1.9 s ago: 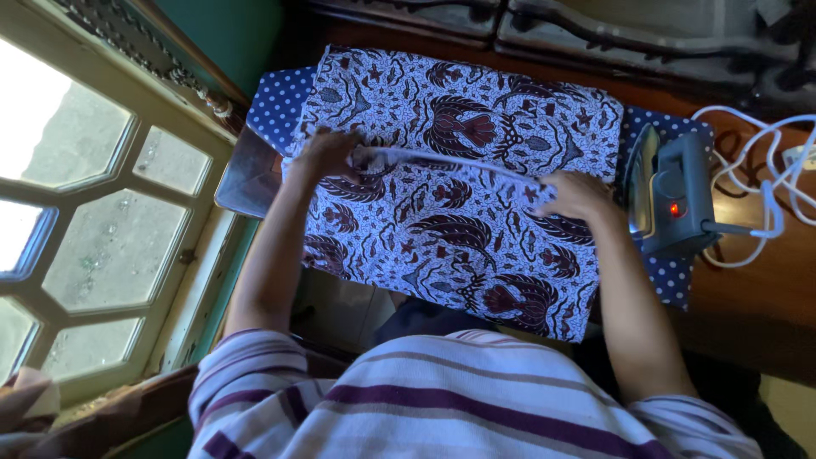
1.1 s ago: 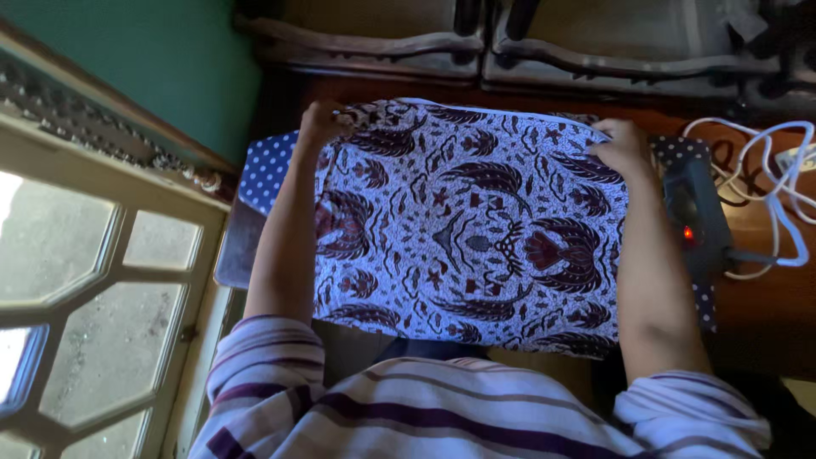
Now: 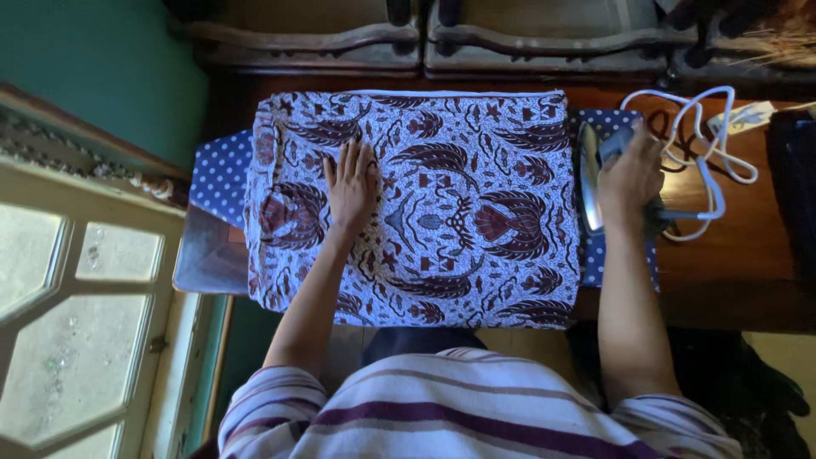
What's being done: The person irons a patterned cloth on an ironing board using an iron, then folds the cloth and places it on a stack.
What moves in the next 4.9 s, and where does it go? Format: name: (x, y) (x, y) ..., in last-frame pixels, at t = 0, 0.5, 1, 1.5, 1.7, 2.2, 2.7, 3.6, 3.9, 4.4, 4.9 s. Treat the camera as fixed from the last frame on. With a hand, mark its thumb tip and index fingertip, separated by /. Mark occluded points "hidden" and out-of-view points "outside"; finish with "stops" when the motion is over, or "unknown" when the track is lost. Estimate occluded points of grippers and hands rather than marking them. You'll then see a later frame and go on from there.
blue-gray corded iron: (615, 185) (518, 168) (332, 200) (293, 147) (302, 174) (302, 156) (359, 141) (451, 138) (446, 214) (538, 149) (606, 190)
left hand: (371, 168)/(364, 145) (303, 191)/(291, 172) (277, 197)/(258, 195) (267, 197)/(261, 201) (263, 197)/(258, 201) (260, 203)/(251, 185) (258, 212)/(253, 188) (333, 169)/(322, 147) stops
right hand: (608, 167)/(634, 128) (527, 139)/(548, 103) (333, 195)/(323, 175) (296, 128)/(297, 103) (302, 172)/(307, 151) (306, 150)/(312, 130) (357, 127)/(372, 110) (437, 122)/(457, 95) (426, 215)/(441, 196) (519, 124)/(547, 108) (590, 165)/(617, 160)

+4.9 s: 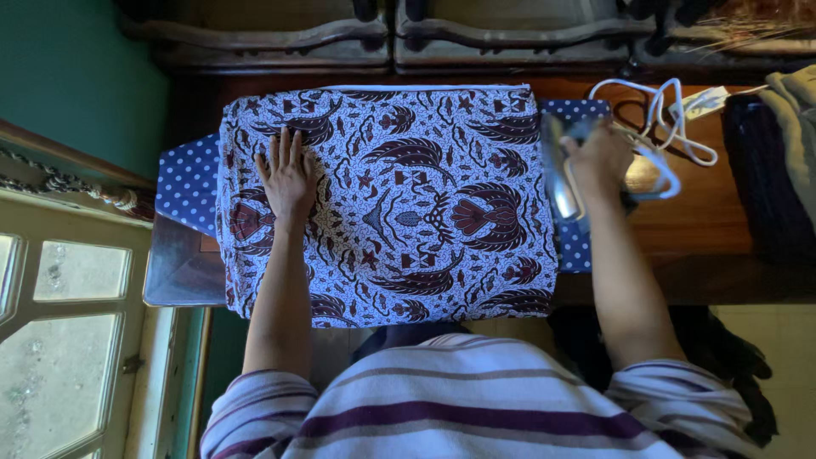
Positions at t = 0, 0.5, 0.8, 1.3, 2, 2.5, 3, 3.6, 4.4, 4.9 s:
patterned batik cloth: (386, 207) (402, 206) (409, 198) (412, 142) (389, 141) (389, 141) (389, 141) (403, 151) (398, 150) (404, 142)
blue-gray corded iron: (576, 166) (615, 167) (615, 167) (615, 167) (584, 156) (545, 149) (469, 147) (415, 155) (304, 163) (365, 161)
left hand: (307, 153)/(295, 131) (280, 179)/(224, 177) (254, 167)/(250, 165) (296, 100)/(252, 72) (372, 170)/(366, 147) (324, 171)/(316, 150) (251, 177)/(239, 173) (274, 208)/(259, 210) (248, 217)/(238, 210) (259, 152)/(252, 156)
right hand: (561, 143)/(586, 137) (522, 167)/(563, 149) (543, 142)/(548, 139) (524, 113)/(548, 85) (578, 136)/(593, 111) (533, 129)/(552, 108) (447, 126)/(470, 111) (394, 132)/(419, 108) (279, 153)/(295, 127) (345, 144)/(365, 124)

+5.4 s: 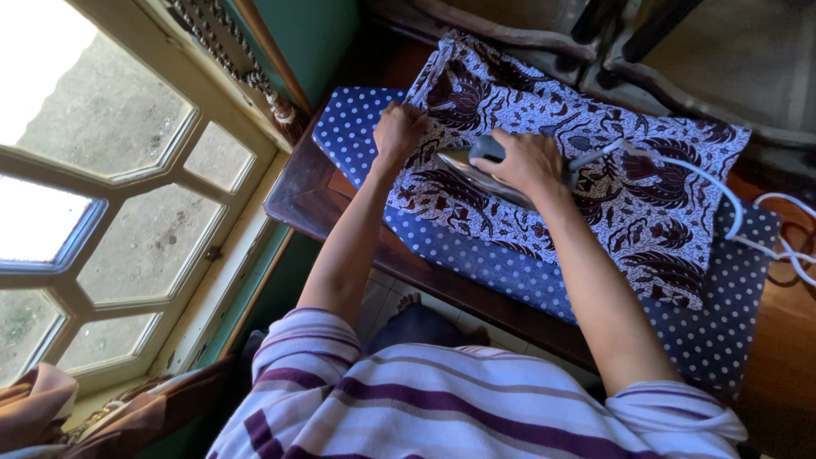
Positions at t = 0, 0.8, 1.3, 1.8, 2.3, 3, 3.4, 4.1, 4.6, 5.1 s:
patterned batik cloth: (567, 168) (560, 177) (557, 174) (556, 161) (556, 161) (556, 161) (556, 161) (556, 161) (554, 157) (534, 193)
blue-gray corded iron: (497, 172) (460, 142) (444, 175) (455, 213) (539, 195) (536, 224) (709, 239) (730, 261) (766, 272) (766, 272)
left hand: (424, 122)/(418, 116) (406, 172)/(391, 165) (387, 191)/(376, 190) (359, 178)/(357, 173) (437, 141)/(432, 117) (448, 134)/(445, 106) (452, 135)/(453, 109) (491, 228)/(517, 180) (427, 169)/(460, 158) (383, 196)/(394, 186)
right hand: (473, 164)/(492, 144) (437, 122)/(461, 111) (428, 165)/(444, 157) (434, 213)/(456, 199) (524, 171)/(548, 166) (506, 209)/(531, 191) (698, 203)/(713, 204) (733, 241)/(778, 236) (578, 251)/(595, 210) (617, 279)/(592, 258)

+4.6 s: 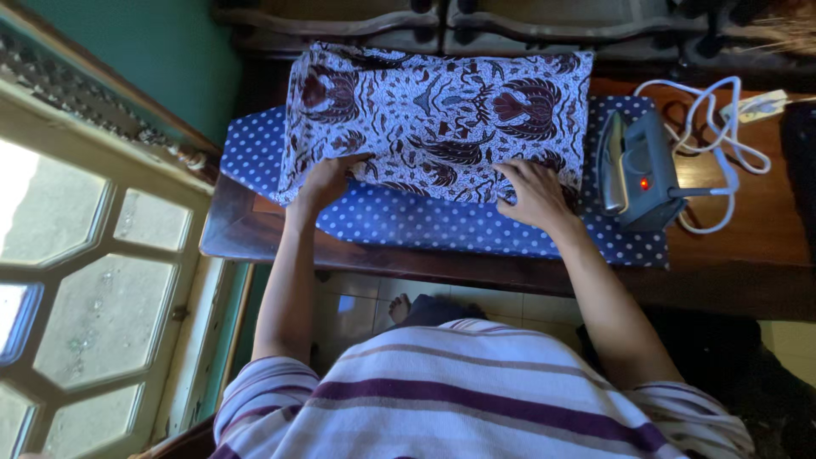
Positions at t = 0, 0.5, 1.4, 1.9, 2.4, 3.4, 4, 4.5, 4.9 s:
patterned batik cloth: (436, 128) (436, 166) (439, 133) (435, 137) (428, 142) (426, 151) (422, 169) stops
blue-gray corded iron: (640, 171) (640, 171) (640, 171) (640, 171) (640, 171) (640, 171) (626, 159) (521, 143) (370, 209)
left hand: (337, 175)/(365, 156) (311, 213)/(320, 200) (334, 75)/(341, 72) (354, 92)/(345, 83) (403, 207)/(425, 165) (463, 93)/(461, 90) (470, 102)/(469, 93) (378, 167)/(380, 144) (287, 176)/(281, 160)
right hand: (497, 205)/(497, 163) (536, 220)/(512, 208) (534, 90)/(539, 70) (519, 98)/(531, 77) (510, 208)/(492, 183) (580, 209)/(596, 191) (628, 149)/(647, 112) (513, 133)/(540, 105) (359, 214)/(369, 187)

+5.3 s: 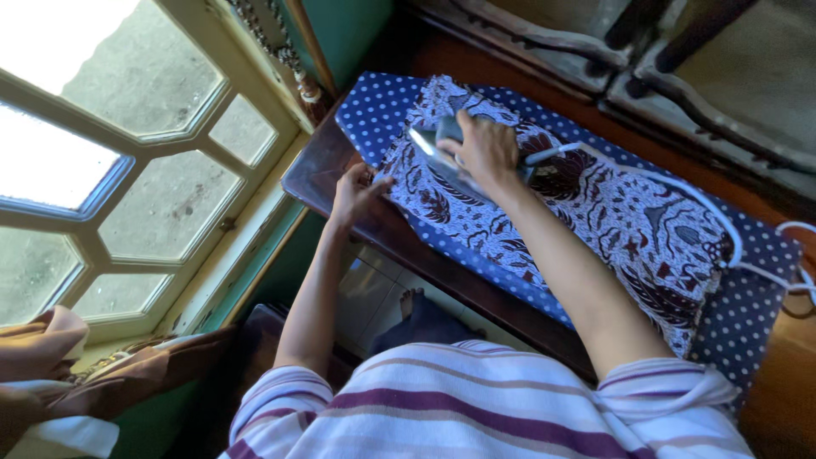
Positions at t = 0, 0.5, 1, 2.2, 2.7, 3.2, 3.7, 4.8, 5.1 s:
patterned batik cloth: (555, 210) (549, 195) (553, 201) stops
blue-gray corded iron: (456, 159) (458, 194) (432, 154) (480, 127) (540, 211) (539, 214) (634, 225) (725, 274) (760, 305)
left hand: (391, 178)/(375, 177) (380, 172)/(371, 183) (376, 178)/(368, 181) (423, 116)/(432, 96) (464, 128)/(459, 100) (463, 127)/(460, 99) (521, 157)/(520, 127) (500, 154)/(497, 126) (471, 173)/(473, 153)
right hand: (436, 147)/(462, 124) (444, 192)/(461, 182) (418, 153)/(437, 140) (469, 104)/(493, 86) (524, 196)/(555, 189) (529, 197)/(557, 187) (632, 202)/(662, 207) (745, 253)/(758, 266) (711, 238)/(772, 231)

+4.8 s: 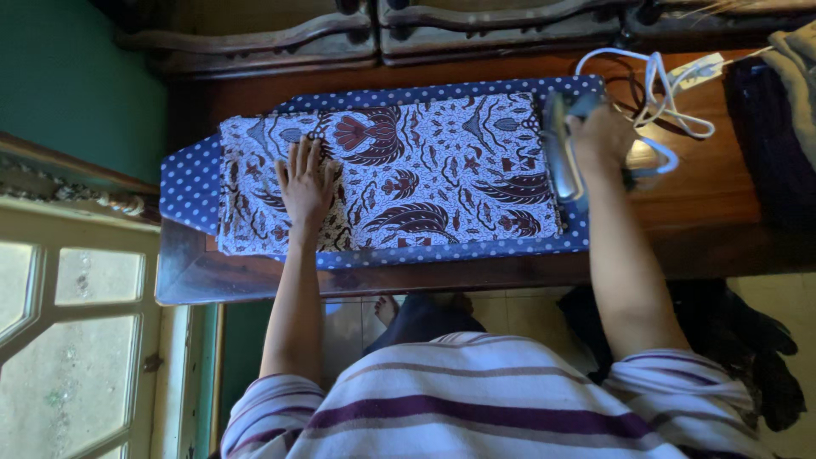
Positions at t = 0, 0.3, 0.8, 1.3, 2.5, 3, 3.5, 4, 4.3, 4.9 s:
patterned batik cloth: (389, 176) (389, 176) (392, 178) (375, 168) (431, 159) (425, 160) (432, 160) (441, 167) (440, 171) (436, 164)
blue-gray corded iron: (574, 145) (597, 158) (593, 153) (593, 153) (593, 153) (589, 142) (595, 143) (581, 138) (567, 139) (488, 147)
left hand: (329, 164)/(314, 142) (319, 195)/(310, 177) (254, 209)/(242, 195) (329, 155)/(319, 110) (390, 141)/(377, 116) (466, 177)/(468, 164) (365, 129)/(340, 134) (379, 196)/(358, 207) (408, 114)/(408, 101) (408, 92)/(406, 92)
right hand: (569, 122)/(586, 125) (528, 129)/(558, 98) (367, 212)/(365, 185) (396, 138)/(367, 143) (478, 165)/(483, 135) (583, 134)/(615, 95) (506, 165)/(519, 142) (577, 115)/(605, 84) (569, 103)/(603, 90) (480, 119)/(501, 110)

